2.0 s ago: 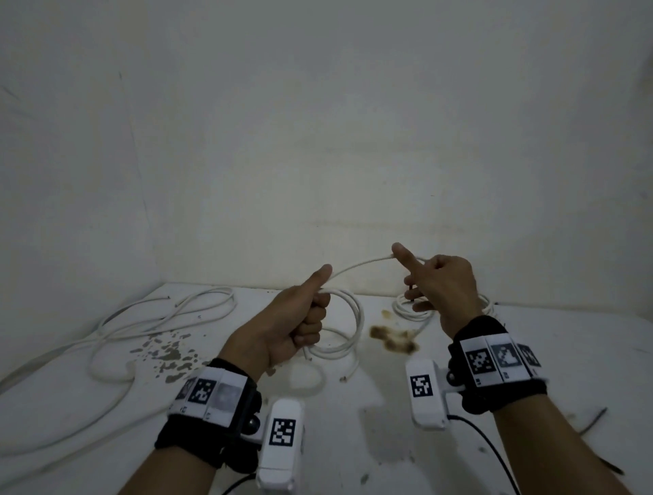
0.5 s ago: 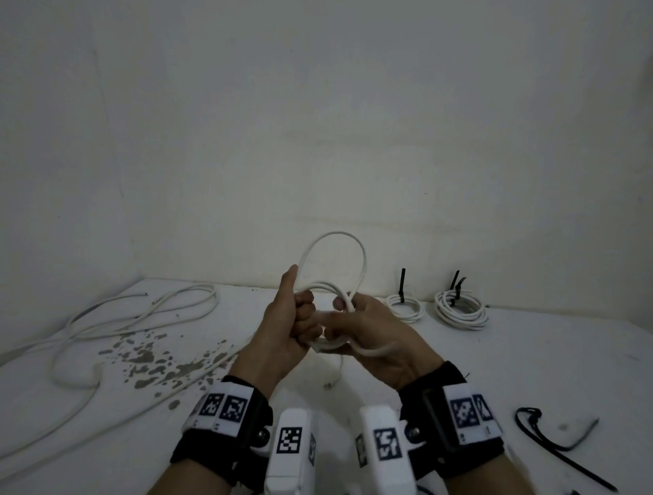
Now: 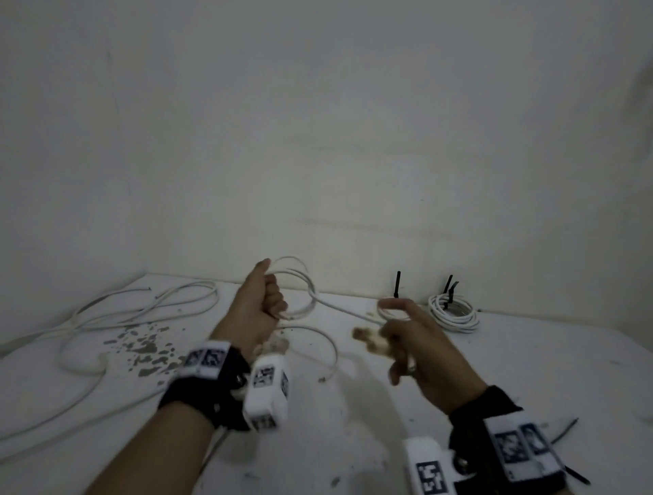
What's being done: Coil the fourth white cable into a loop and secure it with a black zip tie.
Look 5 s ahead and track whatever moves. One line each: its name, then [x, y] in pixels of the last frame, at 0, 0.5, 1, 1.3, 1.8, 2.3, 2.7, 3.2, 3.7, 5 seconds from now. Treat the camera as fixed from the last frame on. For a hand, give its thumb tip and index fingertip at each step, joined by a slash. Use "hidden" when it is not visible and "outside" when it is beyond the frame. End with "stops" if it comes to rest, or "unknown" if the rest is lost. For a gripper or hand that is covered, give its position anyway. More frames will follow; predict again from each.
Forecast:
thin white cable: [302, 294] [284, 296] [321, 324] [332, 322] [343, 327] [344, 312] [336, 305] [350, 311] [353, 303] [360, 306]
left hand: [272, 263]/[258, 283] [246, 267]/[245, 274] [321, 276]/[332, 289] [321, 284]/[322, 298] [348, 281]/[326, 310] [339, 269]/[325, 293] [323, 267]/[310, 289] [344, 270]/[329, 295] [354, 262]/[334, 299] [367, 266]/[353, 300]
right hand: [387, 333]/[377, 312] [362, 357]/[344, 357] [333, 263]/[312, 280] [362, 255]/[342, 256] [367, 271]/[393, 311] [390, 286]/[403, 295] [366, 305]/[359, 320] [353, 321]/[367, 315] [354, 323]/[361, 309] [357, 318]/[360, 301]

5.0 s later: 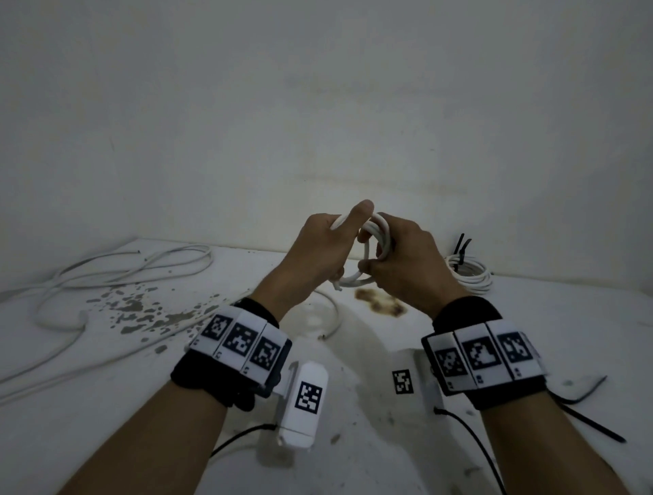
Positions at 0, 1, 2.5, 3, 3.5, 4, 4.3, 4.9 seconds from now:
thin white cable: [363, 249] [357, 258] [502, 339] [492, 327] [493, 317] [450, 323] [415, 329] [397, 314]
black zip tie: [584, 419] [584, 419] [588, 415] [585, 360] [560, 288] [460, 283] [432, 269] [442, 255]
left hand: [371, 200]/[355, 242] [362, 197]/[340, 227] [490, 286]/[490, 315] [473, 275]/[479, 303] [471, 270]/[463, 298] [443, 264]/[452, 277] [413, 267]/[410, 282] [408, 269]/[420, 263]
right hand: [360, 265]/[363, 245] [363, 223]/[357, 227] [542, 387]/[545, 381] [556, 335]/[555, 347] [518, 306]/[531, 300] [441, 314]/[447, 305] [427, 291]/[426, 297] [453, 265]/[446, 242]

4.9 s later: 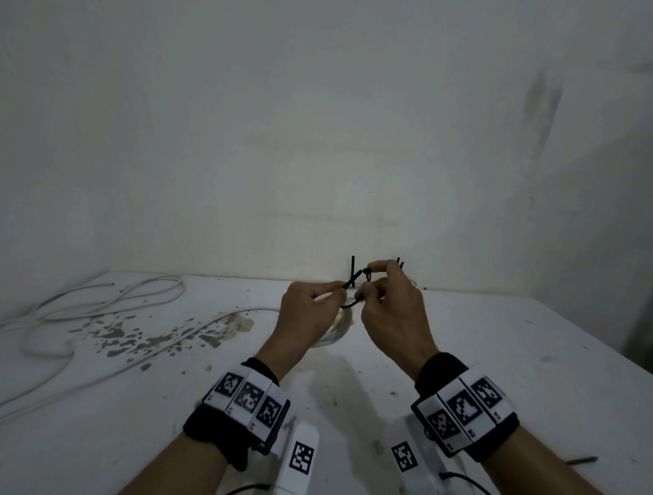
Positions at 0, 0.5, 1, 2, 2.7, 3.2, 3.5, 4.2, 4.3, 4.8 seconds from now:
thin white cable: [335, 322] [330, 321] [333, 316] [322, 313] [312, 309] [327, 324] [335, 320] [337, 309] [343, 302] [356, 283]
black zip tie: [355, 281] [353, 278] [356, 274] [336, 293] [328, 302] [341, 316] [362, 300] [335, 266] [340, 264] [356, 258]
left hand: [342, 290]/[350, 285] [340, 285]/[349, 279] [345, 277]/[353, 271] [340, 277]/[350, 284] [321, 279]/[325, 286] [337, 293]/[341, 297] [347, 285]/[350, 291] [317, 280]/[332, 290] [321, 278]/[336, 291] [340, 283]/[343, 280]
right hand: [369, 285]/[365, 270] [371, 284]/[360, 264] [378, 275]/[367, 258] [346, 270]/[342, 282] [341, 316]/[344, 317] [354, 317]/[376, 347] [387, 285]/[413, 308] [351, 319]/[349, 332] [361, 308]/[357, 320] [365, 292]/[367, 295]

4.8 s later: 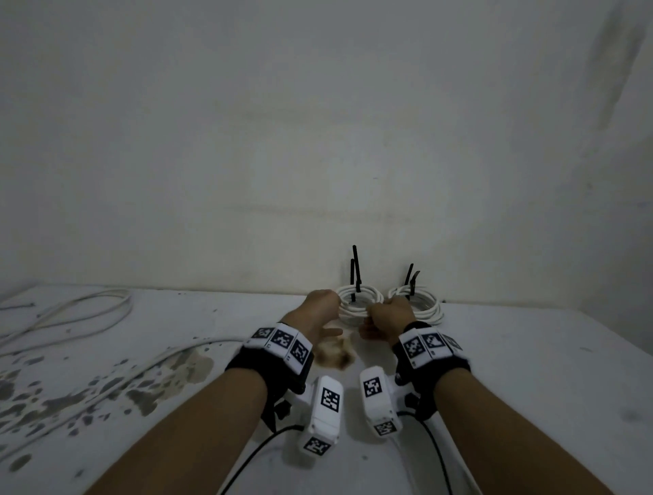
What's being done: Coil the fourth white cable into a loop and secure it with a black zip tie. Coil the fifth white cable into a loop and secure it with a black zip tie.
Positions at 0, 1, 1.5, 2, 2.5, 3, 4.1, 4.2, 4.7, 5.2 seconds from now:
thick white cable: [133, 378] [133, 378] outside [17, 266] [143, 264] [171, 342] [275, 302] [276, 302] [305, 313] [281, 323]
left hand: [336, 302]/[340, 299] [110, 347]/[140, 346] outside outside outside [67, 238]/[118, 243] [216, 247]/[197, 299] [217, 242]/[205, 298] [260, 231]/[232, 302] [245, 249]/[211, 296]
right hand: [369, 311]/[372, 313] [157, 357]/[170, 350] outside [69, 232]/[85, 245] [248, 220]/[256, 237] [212, 401]/[234, 395] [273, 303]/[269, 292] [266, 312]/[267, 300] [338, 272]/[350, 249] [297, 269]/[319, 290]

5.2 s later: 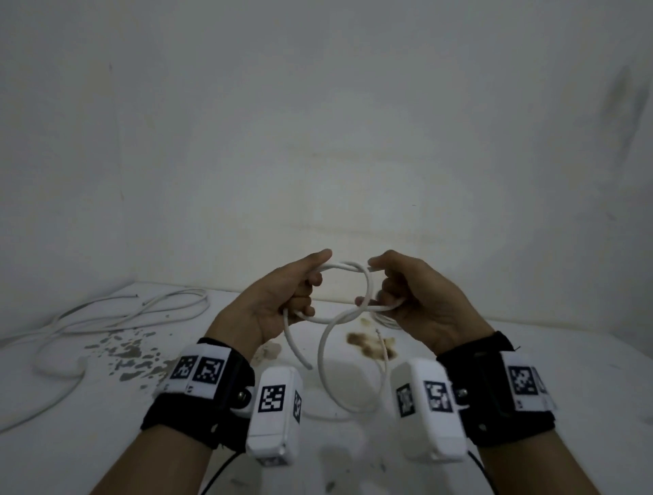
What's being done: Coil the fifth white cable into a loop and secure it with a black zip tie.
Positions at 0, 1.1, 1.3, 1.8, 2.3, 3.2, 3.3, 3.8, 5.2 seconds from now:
thick white cable: [344, 311] [311, 273] [266, 285] [307, 296] [307, 270] [328, 276] [333, 272] [338, 289] [266, 251]
left hand: [328, 250]/[307, 280] [264, 249]/[252, 280] [250, 252]/[240, 282] [304, 247]/[302, 275] [286, 229]/[275, 248] [325, 231]/[326, 260] [328, 229]/[343, 261] [326, 234]/[336, 272] [205, 219]/[226, 231]
right hand: [368, 263]/[387, 275] [409, 233]/[408, 265] [388, 273]/[397, 297] [338, 263]/[323, 285] [353, 255]/[366, 289] [346, 259]/[335, 258] [355, 258]/[342, 255] [349, 255]/[339, 275] [385, 253]/[386, 254]

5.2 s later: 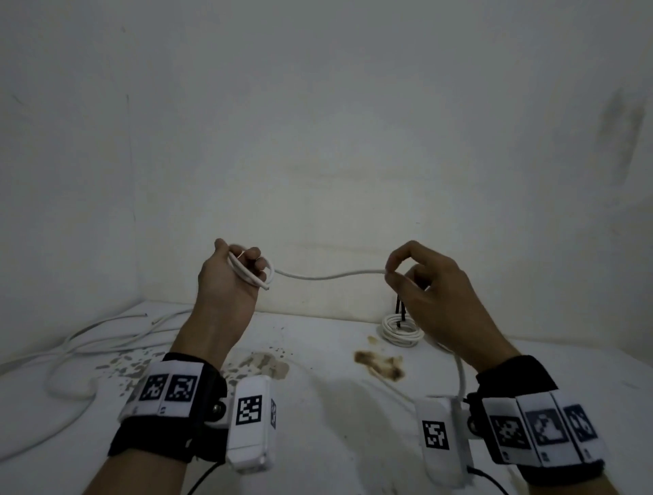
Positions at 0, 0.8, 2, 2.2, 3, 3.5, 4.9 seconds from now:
thick white cable: [276, 272] [304, 328] [341, 320] [341, 323] [327, 287] [343, 297] [254, 301]
left hand: [216, 241]/[237, 253] [261, 252]/[267, 274] [336, 287]/[333, 314] [327, 289]/[330, 314] [298, 270]/[289, 282] [311, 277]/[312, 294] [199, 300]/[199, 303]
right hand: [392, 274]/[393, 274] [341, 312]/[324, 308] [403, 294]/[406, 297] [407, 291]/[433, 295] [406, 337]/[405, 342] [393, 287]/[386, 287] [389, 287]/[349, 290]

